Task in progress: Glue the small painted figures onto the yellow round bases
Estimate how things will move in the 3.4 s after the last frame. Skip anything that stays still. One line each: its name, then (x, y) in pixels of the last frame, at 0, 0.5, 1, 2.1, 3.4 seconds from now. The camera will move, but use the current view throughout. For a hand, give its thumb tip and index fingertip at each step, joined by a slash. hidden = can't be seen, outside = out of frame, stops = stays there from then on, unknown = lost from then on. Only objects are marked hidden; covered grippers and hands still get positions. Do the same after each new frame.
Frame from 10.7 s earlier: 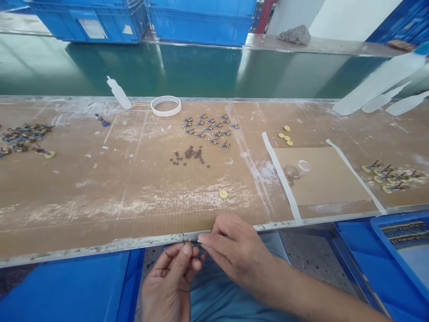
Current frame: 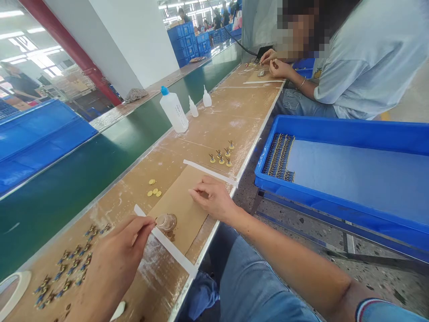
small painted figure: (156, 221) (148, 270) outside hidden hidden
right hand: (191, 191)/(195, 201) (193, 193)/(195, 201) (190, 209)/(191, 217) (190, 207)/(193, 215) (192, 211)/(191, 217)

